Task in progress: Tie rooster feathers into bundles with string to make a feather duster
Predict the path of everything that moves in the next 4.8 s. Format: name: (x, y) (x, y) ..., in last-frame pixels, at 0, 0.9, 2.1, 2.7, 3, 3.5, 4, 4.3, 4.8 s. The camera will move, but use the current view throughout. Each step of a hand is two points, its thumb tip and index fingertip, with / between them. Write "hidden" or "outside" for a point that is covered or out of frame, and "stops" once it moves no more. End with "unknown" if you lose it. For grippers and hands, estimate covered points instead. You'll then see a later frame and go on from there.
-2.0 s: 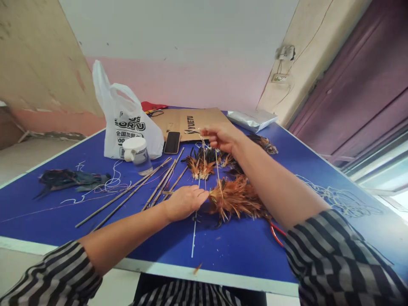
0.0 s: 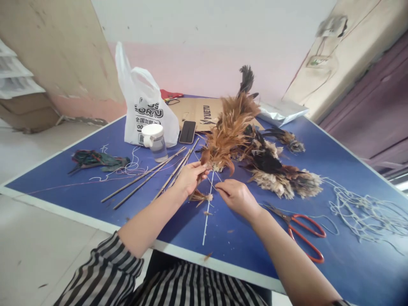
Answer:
brown and black feather duster on a stick: (228, 132) (215, 131) (228, 129) (222, 128) (223, 128) (226, 124) (231, 127) (237, 121) (226, 120)
white binding string: (217, 178) (257, 200) stops
small tuft of brown feathers: (199, 197) (197, 194) (218, 164) (217, 165) (216, 164) hidden hidden hidden hidden
left hand: (210, 166)/(209, 165) (203, 169)/(202, 167) (211, 172)/(212, 170) (210, 173)/(209, 166) (210, 171)/(209, 165) (211, 172)/(211, 165) (212, 176)/(212, 171) (212, 178)/(214, 169) (208, 172)/(208, 163)
right hand: (218, 189)/(214, 190) (205, 196)/(205, 198) (211, 174)/(213, 176) (210, 175)/(210, 171) (210, 175)/(211, 170) (211, 174)/(209, 171) (212, 173)/(213, 171) (214, 172)/(215, 169) (215, 175)/(217, 164)

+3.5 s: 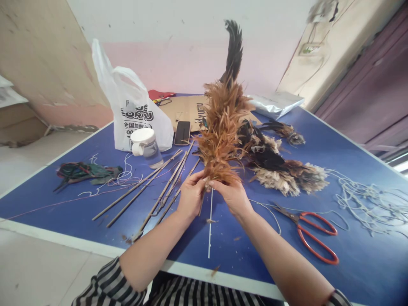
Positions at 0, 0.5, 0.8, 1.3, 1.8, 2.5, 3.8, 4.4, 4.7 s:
brown and black feather duster on a stick: (222, 123) (229, 127) (234, 119) (223, 118) (251, 119) (281, 159) (192, 120) (203, 123) (210, 126)
white binding string: (265, 207) (265, 207) (265, 207) (265, 207) (260, 208) (238, 207) hidden hidden hidden
small tuft of golden-brown feathers: hidden hidden hidden hidden hidden (208, 164) (208, 159) (214, 158) (212, 161)
left hand: (210, 178)/(210, 170) (212, 181)/(212, 176) (213, 185)/(213, 174) (207, 178)/(207, 168) (204, 179)/(210, 169) (214, 190)/(219, 185) (186, 172)/(185, 164) (192, 177)/(192, 167) (195, 180)/(196, 170)
right hand: (211, 180)/(209, 177) (211, 179)/(212, 177) (214, 178)/(215, 174) (216, 181)/(216, 168) (212, 188)/(206, 189) (225, 175)/(230, 185) (213, 167)/(215, 169) (208, 169)/(211, 171) (203, 173)/(204, 173)

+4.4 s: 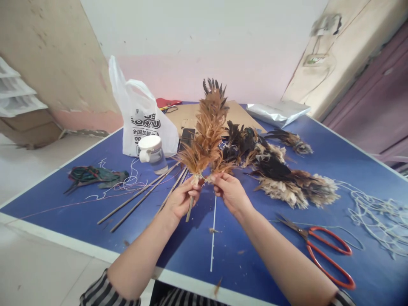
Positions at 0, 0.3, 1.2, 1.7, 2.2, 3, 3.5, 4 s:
brown and black feather duster on a stick: (208, 132) (215, 135) (217, 126) (213, 125) (220, 127) (225, 121) (247, 130) (270, 151)
small tuft of golden-brown feathers: (219, 167) (216, 169) (214, 169) (211, 171) (215, 177) (218, 173) hidden hidden
left hand: (196, 184)/(197, 175) (199, 187)/(200, 178) (201, 189)/(199, 183) (199, 186)/(198, 179) (202, 187)/(199, 184) (201, 184)/(200, 182) (201, 188)/(202, 184) (207, 197)/(209, 189)
right hand: (212, 177)/(215, 180) (207, 181)/(208, 181) (208, 185)/(206, 182) (209, 186)/(206, 187) (209, 182)/(211, 184) (210, 189)/(210, 194) (207, 193)/(207, 194) (212, 191)/(211, 189)

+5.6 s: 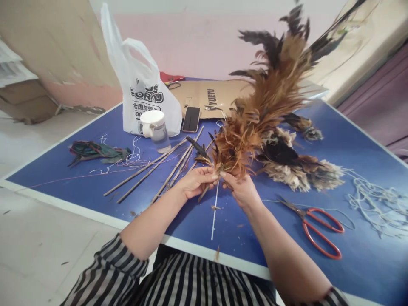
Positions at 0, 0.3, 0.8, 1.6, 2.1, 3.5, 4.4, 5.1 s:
brown and black feather duster on a stick: (265, 106) (261, 107) (266, 113) (266, 109) (258, 107) (286, 173) (256, 124) (204, 86)
small tuft of black and brown feathers: (203, 154) (203, 154) (203, 154) (203, 154) (203, 154) (203, 154) (203, 154) (223, 148)
left hand: (219, 178)/(217, 176) (219, 177)/(218, 179) (222, 176)/(224, 178) (219, 172)/(219, 182) (217, 172)/(221, 178) (216, 180)/(222, 175) (211, 167)/(214, 169) (197, 159)/(197, 157)
right hand: (221, 174)/(219, 173) (220, 173)/(217, 177) (222, 171)/(221, 177) (221, 170)/(221, 171) (221, 174)/(221, 172) (204, 143)/(207, 148) (220, 72)/(224, 105) (217, 165)/(221, 166)

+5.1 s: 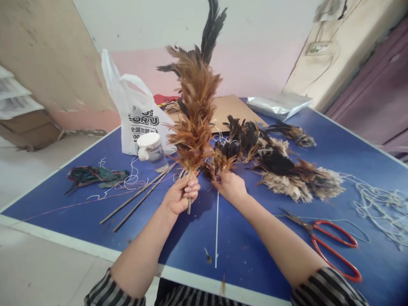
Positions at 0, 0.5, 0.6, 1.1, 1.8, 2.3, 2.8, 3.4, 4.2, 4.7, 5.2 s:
brown and black feather duster on a stick: (194, 110) (207, 115) (212, 114) (221, 114) (222, 118) (222, 118) (243, 114) (247, 116) (251, 110) (255, 111) (251, 104)
white binding string: hidden hidden hidden hidden hidden hidden (184, 184) (184, 184) (184, 184) (184, 184) (196, 189)
small tuft of black and brown feathers: (220, 163) (226, 156) (227, 157) (224, 165) (222, 167) (224, 167) hidden hidden hidden hidden hidden
left hand: (193, 178)/(193, 176) (199, 182)/(200, 181) (201, 183)/(200, 185) (203, 187)/(204, 186) (204, 189)/(204, 182) (205, 188)/(206, 183) (209, 190)/(207, 190) (210, 193)/(209, 193) (208, 195)/(205, 197) (209, 196)/(209, 199) (205, 194)/(206, 194)
right hand: (215, 181)/(219, 182) (217, 178)/(217, 181) (214, 180)/(215, 183) (214, 181)/(210, 181) (214, 183)/(210, 183) (215, 183)/(211, 185) (216, 184)/(214, 181) (217, 189)/(215, 186) (216, 195)/(224, 203) unknown

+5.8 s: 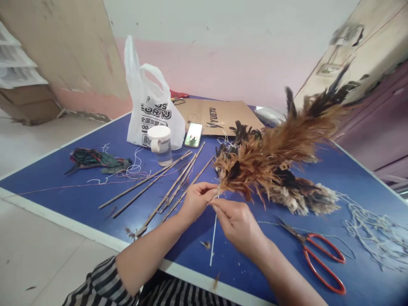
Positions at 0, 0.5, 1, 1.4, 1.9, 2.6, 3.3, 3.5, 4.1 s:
brown and black feather duster on a stick: (277, 149) (306, 172) (240, 133) (266, 122) (239, 129) (254, 140) (245, 135) (247, 141) (247, 134)
white binding string: (217, 196) (224, 209) (223, 187) (202, 176) (202, 176) (202, 176) (202, 176) (202, 176) hidden
long curved black feather: hidden hidden hidden hidden (254, 158) (256, 169) (233, 160) (236, 161) (253, 163)
left hand: (219, 191)/(220, 189) (218, 200)/(225, 200) (210, 183)/(211, 185) (223, 186)/(225, 188) (215, 184)/(213, 185) (219, 197)/(214, 197) (216, 186)/(215, 189) stops
right hand: (217, 208)/(210, 214) (219, 187)/(215, 199) (237, 192)/(227, 195) (234, 193)/(231, 192) (233, 192)/(225, 192) (227, 194)/(226, 203) (227, 192)/(221, 195) (228, 191)/(223, 196) (231, 191)/(226, 200)

